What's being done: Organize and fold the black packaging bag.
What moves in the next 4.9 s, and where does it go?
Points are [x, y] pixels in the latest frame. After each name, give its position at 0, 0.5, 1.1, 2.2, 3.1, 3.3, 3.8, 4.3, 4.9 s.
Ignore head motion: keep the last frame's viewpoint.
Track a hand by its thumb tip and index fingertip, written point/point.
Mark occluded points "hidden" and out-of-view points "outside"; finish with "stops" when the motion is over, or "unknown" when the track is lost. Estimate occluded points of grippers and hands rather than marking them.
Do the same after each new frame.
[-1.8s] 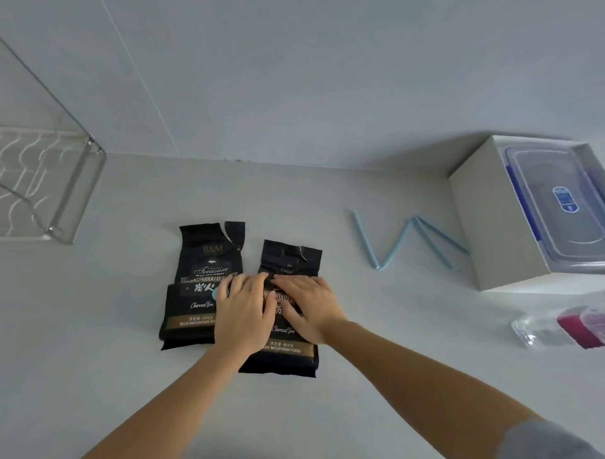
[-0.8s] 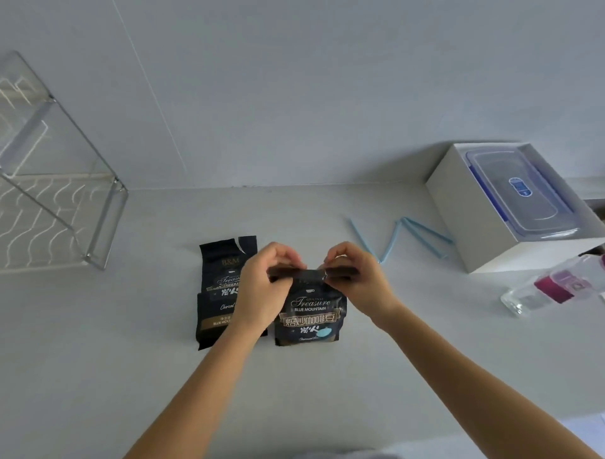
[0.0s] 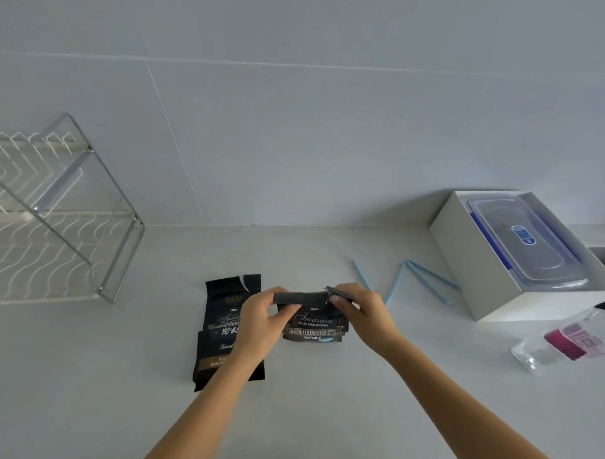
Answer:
black coffee bag: [313, 317] [305, 319] [304, 327] [315, 330] [316, 321] [314, 324] [313, 335] [312, 352] [312, 345]
left hand: [300, 302]/[302, 305] [290, 297]/[295, 296] [291, 312]/[292, 307] [311, 310]/[305, 310] [310, 304]/[307, 304] [303, 306]/[302, 298] [303, 323]/[305, 294] [300, 330]/[297, 323] [306, 323]/[303, 317]
right hand: [331, 295]/[329, 308] [322, 296]/[330, 317] [321, 316]/[319, 310] [324, 303]/[327, 307] [333, 311]/[332, 300] [331, 313]/[336, 307] [331, 323]/[342, 294] [329, 334]/[329, 326] [330, 316]/[328, 321]

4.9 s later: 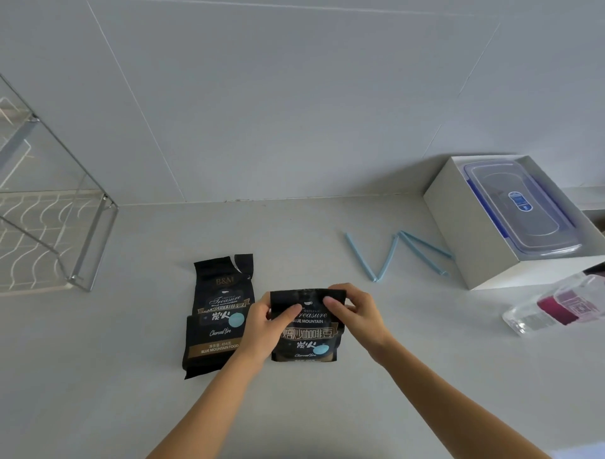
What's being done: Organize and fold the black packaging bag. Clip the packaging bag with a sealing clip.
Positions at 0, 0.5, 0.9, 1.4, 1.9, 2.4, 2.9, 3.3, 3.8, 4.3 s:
light blue sealing clip: [373, 260] [367, 268] [354, 280] [332, 285] [309, 285] [301, 294] [311, 295] [307, 294] [293, 302] [294, 299]
left hand: [300, 303]/[296, 298] [299, 300]/[296, 298] [299, 299]/[296, 297] [298, 297]/[296, 294] [299, 299]/[296, 295] [298, 302]/[295, 298] [297, 304]/[294, 298] [298, 305]/[294, 299] [291, 309]/[290, 307] [277, 306]/[273, 291]
right hand: [325, 296]/[322, 300] [361, 289]/[366, 285] [376, 303]/[374, 298] [366, 303]/[363, 296] [345, 295]/[352, 276] [327, 301]/[318, 284] [335, 302]/[329, 289] [321, 304]/[315, 291] [270, 305]/[267, 291] [274, 300]/[273, 291]

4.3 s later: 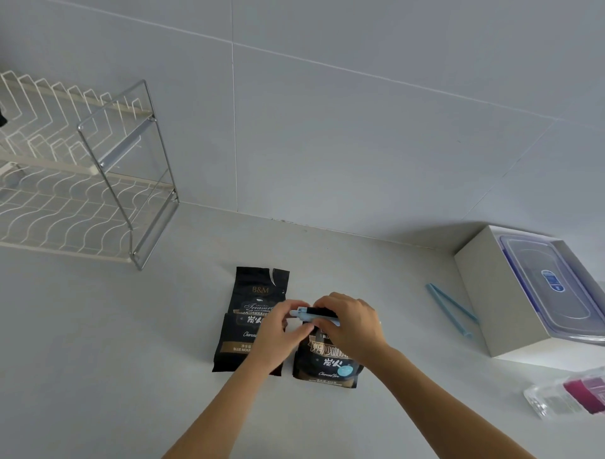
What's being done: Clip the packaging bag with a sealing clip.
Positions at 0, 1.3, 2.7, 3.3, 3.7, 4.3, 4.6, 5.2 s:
black coffee bag: [329, 348] [328, 354] [327, 356] [327, 358] [328, 360] [324, 359] [329, 354] [341, 359]
light blue sealing clip: [331, 319] [333, 327] [332, 331] [336, 337] [335, 337] [338, 343] [330, 333] [349, 334]
left hand: [314, 322]/[313, 307] [292, 326]/[290, 333] [295, 324]/[293, 345] [302, 329]/[298, 336] [303, 330]/[301, 341] [309, 329]/[299, 332] [302, 314]/[310, 310] [377, 333]/[374, 324]
right hand: [313, 316]/[313, 308] [301, 322]/[299, 319] [299, 328]/[298, 321] [308, 327]/[308, 333] [302, 332]/[304, 326] [304, 330]/[306, 333] [336, 318]/[326, 314] [378, 324]/[363, 328]

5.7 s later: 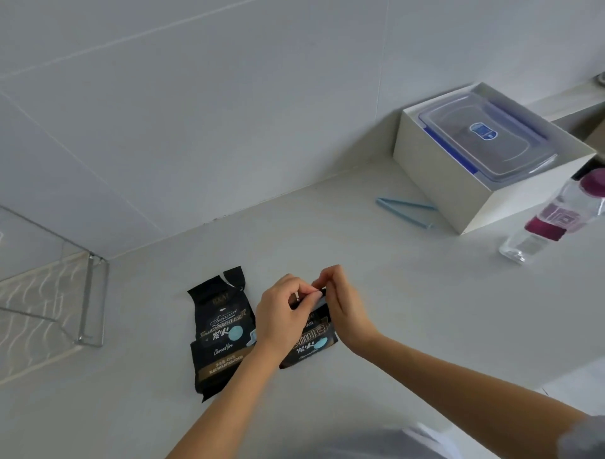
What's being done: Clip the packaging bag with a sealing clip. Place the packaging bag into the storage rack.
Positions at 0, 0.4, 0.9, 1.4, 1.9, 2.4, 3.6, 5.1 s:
black coffee bag: [305, 334] [303, 338] [311, 342] [316, 343] [301, 332] [301, 334] [298, 319] [192, 316]
light blue sealing clip: [294, 316] [293, 319] [292, 318] [291, 316] [290, 314] [289, 317] [279, 307] [143, 307]
left hand: [318, 291]/[315, 296] [324, 296]/[306, 297] [316, 307]/[310, 316] [326, 316]/[315, 324] [284, 315]/[283, 311] [283, 314]/[288, 308] [266, 295]/[266, 297] [163, 367]/[124, 342]
right hand: [330, 284]/[320, 287] [322, 285]/[314, 288] [315, 292]/[303, 300] [328, 294]/[314, 299] [296, 308]/[293, 297] [293, 302]/[294, 305] [290, 273]/[292, 291] [190, 335]/[193, 288]

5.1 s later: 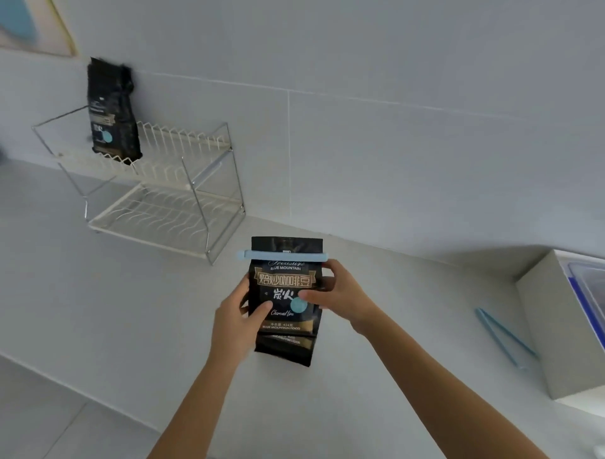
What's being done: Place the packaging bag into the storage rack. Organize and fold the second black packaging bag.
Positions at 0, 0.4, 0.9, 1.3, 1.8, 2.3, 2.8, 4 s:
black coffee bag: [286, 286] [223, 207] [172, 136] [173, 151] [174, 147] [168, 146] stops
black coffee bag: [285, 344] [285, 344] [285, 344] [285, 344] [285, 344] [285, 344] [285, 344] [309, 309]
light blue sealing clip: [285, 256] [195, 165] [128, 98] [139, 113] [140, 111] [135, 108] [135, 108] hidden
left hand: [272, 301]/[260, 269] [172, 209]/[161, 175] [108, 122]/[103, 98] [132, 132]/[130, 118] [128, 125]/[121, 111] [114, 120]/[105, 98] [195, 184]/[192, 152] [292, 297]/[294, 287]
right hand: [298, 294]/[312, 267] [204, 204]/[227, 182] [143, 128]/[154, 96] [151, 132]/[164, 118] [152, 131]/[171, 123] [136, 114]/[151, 92] [210, 184]/[225, 160] [326, 303]/[326, 302]

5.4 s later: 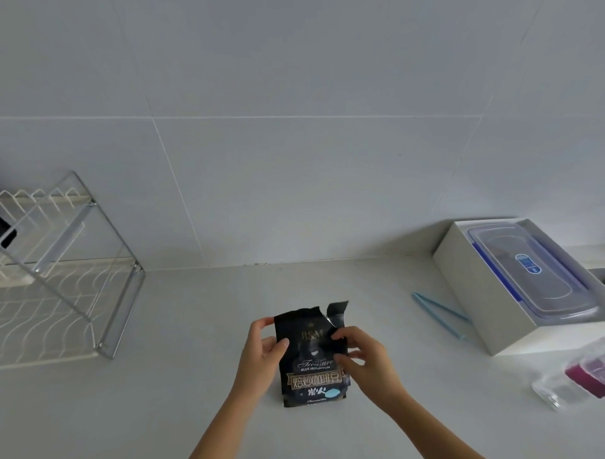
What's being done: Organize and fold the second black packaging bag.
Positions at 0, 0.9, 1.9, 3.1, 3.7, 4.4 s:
black coffee bag: [313, 361] [319, 382] [316, 376] stops
left hand: [286, 338]/[278, 321] [311, 394]/[307, 360] [305, 374]/[299, 359] stops
right hand: [341, 357]/[332, 341] [341, 388]/[337, 365] [331, 365]/[335, 326] [323, 359]/[324, 359] [333, 341]/[324, 354] [437, 311]/[434, 310]

